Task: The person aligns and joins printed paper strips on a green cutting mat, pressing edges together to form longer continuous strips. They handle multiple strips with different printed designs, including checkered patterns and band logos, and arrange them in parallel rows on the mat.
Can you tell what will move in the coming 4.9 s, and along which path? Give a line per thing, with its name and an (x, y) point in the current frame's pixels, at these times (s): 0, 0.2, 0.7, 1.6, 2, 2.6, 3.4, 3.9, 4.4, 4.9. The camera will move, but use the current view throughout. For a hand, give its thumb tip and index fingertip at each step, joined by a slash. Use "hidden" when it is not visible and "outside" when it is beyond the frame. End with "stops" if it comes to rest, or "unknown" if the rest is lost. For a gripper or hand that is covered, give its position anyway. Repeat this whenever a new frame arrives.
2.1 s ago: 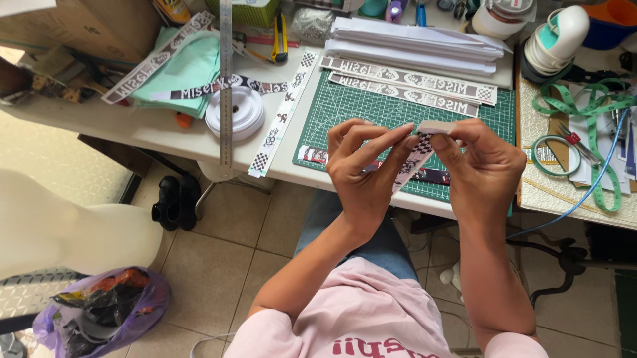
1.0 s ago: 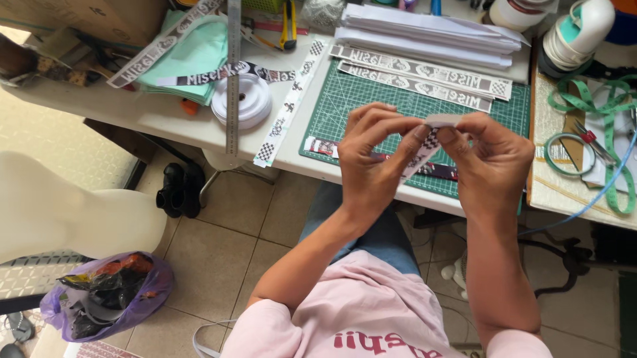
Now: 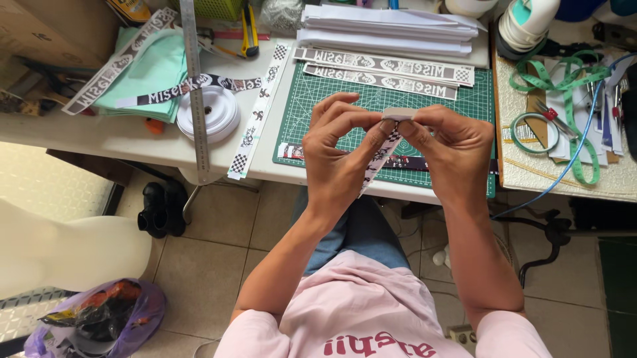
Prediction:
white printed strip with checkered ends: (383, 153) (385, 152) (389, 149) (385, 138) (381, 137) (373, 139) (380, 140) (387, 152) (387, 151) (394, 139)
left hand: (390, 128)/(387, 116) (391, 126)/(387, 114) (386, 122)/(380, 90) (385, 138)/(385, 125) (381, 139)/(379, 125) (373, 136)/(371, 122) (380, 141)/(378, 127) (384, 146)/(385, 132) (384, 146)/(386, 136) (382, 152)/(371, 130)
right hand: (403, 125)/(406, 115) (406, 121)/(409, 112) (418, 112)/(422, 106) (429, 132)/(432, 100) (390, 143)/(412, 115) (390, 151)/(393, 133) (396, 146)/(396, 135) (395, 142)/(397, 139) (395, 145)/(396, 140) (401, 144)/(402, 142)

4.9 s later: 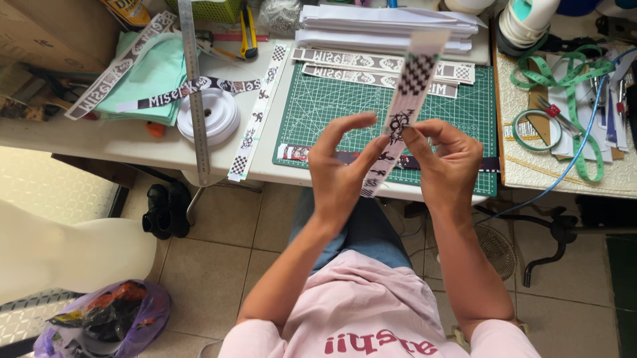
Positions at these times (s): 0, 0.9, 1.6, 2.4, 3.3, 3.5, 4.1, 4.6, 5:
white printed strip with checkered ends: (397, 129) (396, 125) (394, 129) (389, 125) (390, 130) (381, 125) (375, 132) (377, 133) (380, 136)
left hand: (385, 143)/(373, 120) (381, 141)/(374, 124) (380, 143)/(376, 127) (383, 140)/(378, 129) (385, 152)/(389, 140) (380, 147)/(383, 135) (379, 146)/(377, 131) (379, 150)/(380, 134) (381, 152)/(382, 137)
right hand: (404, 134)/(406, 132) (400, 135)/(402, 130) (397, 136)/(400, 130) (393, 136)/(395, 132) (412, 123)/(413, 107) (414, 130)/(415, 114) (391, 163)/(394, 149) (397, 159)/(394, 147) (393, 157)/(393, 150)

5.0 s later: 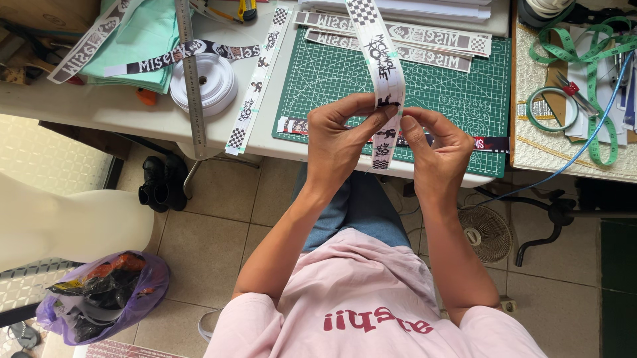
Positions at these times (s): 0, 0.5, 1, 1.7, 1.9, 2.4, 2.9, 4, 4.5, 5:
white printed strip with checkered ends: (389, 95) (392, 98) (392, 97) (405, 90) (405, 81) (399, 86) (397, 90) (392, 87) (382, 97) (394, 68)
left hand: (390, 114)/(392, 97) (392, 118)/(393, 101) (389, 115)/(394, 100) (366, 99)/(379, 89) (374, 126)/(372, 113) (377, 120)/(372, 102) (379, 121)/(376, 102) (382, 112)/(378, 105) (346, 69)/(375, 77) (380, 38)/(398, 41)
right hand: (403, 119)/(403, 111) (399, 119)/(400, 113) (399, 119)/(399, 112) (408, 108)/(408, 105) (409, 105)/(410, 105) (403, 108)/(405, 104) (398, 109)/(399, 104) (396, 108)/(397, 104) (395, 118)/(396, 108) (459, 103)/(417, 87)

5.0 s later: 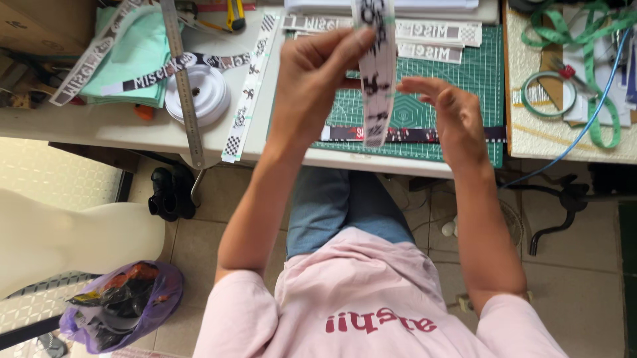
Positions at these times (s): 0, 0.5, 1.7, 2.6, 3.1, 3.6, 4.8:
white printed strip with checkered ends: (378, 65) (341, 73) (338, 172) (326, 159) (330, 158) stops
left hand: (362, 36)/(381, 38) (298, 27)/(317, 33) (314, 154)/(318, 160) (342, 196)/(345, 194) stops
right hand: (445, 96)/(406, 82) (436, 127)/(383, 118) (393, 221)/(391, 203) (355, 216)/(361, 205) (355, 195)/(354, 187) (355, 193)/(354, 189) (350, 193)/(350, 190)

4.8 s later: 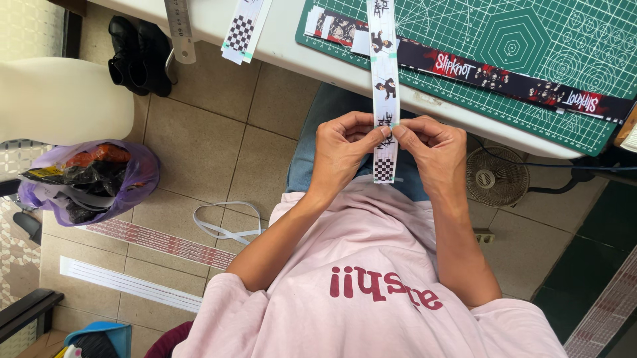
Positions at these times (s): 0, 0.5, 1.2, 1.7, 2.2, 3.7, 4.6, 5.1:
white printed strip with checkered ends: (383, 65) (392, 61) (392, 61) (390, 65) (381, 67) (401, 25) (404, 28) (406, 28)
left hand: (385, 129)/(386, 120) (366, 132)/(364, 124) (373, 136)/(368, 121) (373, 136)/(370, 126) (375, 135)/(372, 130) (423, 120)/(428, 114) (425, 127)/(424, 123) (426, 128)/(427, 123)
right hand: (395, 128)/(395, 123) (394, 124)/(393, 124) (390, 125)/(388, 123) (387, 127)/(386, 123) (387, 129)/(385, 128) (430, 137)/(452, 107) (439, 138)/(450, 130) (436, 138)/(448, 125)

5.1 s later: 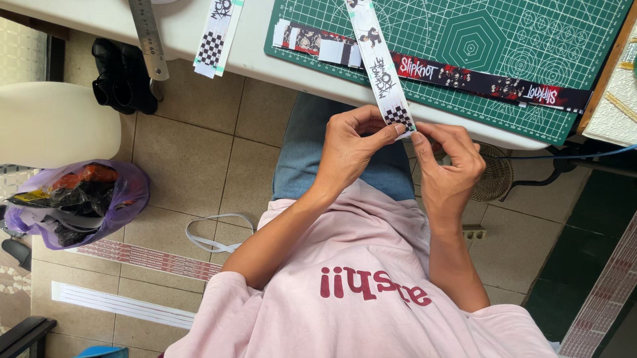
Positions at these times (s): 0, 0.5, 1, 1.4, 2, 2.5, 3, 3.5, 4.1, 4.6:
white printed strip with checkered ends: (370, 36) (373, 39) (377, 36) (376, 38) (379, 40) (453, 7) outside hidden hidden hidden
left hand: (400, 127)/(401, 122) (401, 131)/(402, 124) (400, 128)/(405, 125) (399, 119)/(404, 124) (412, 116)/(412, 123) (556, 110)/(582, 89) outside unknown
right hand: (410, 135)/(419, 123) (414, 133)/(415, 131) (410, 135)/(410, 135) (413, 138)/(414, 138) (424, 136)/(427, 135) (541, 108)/(560, 108) outside unknown

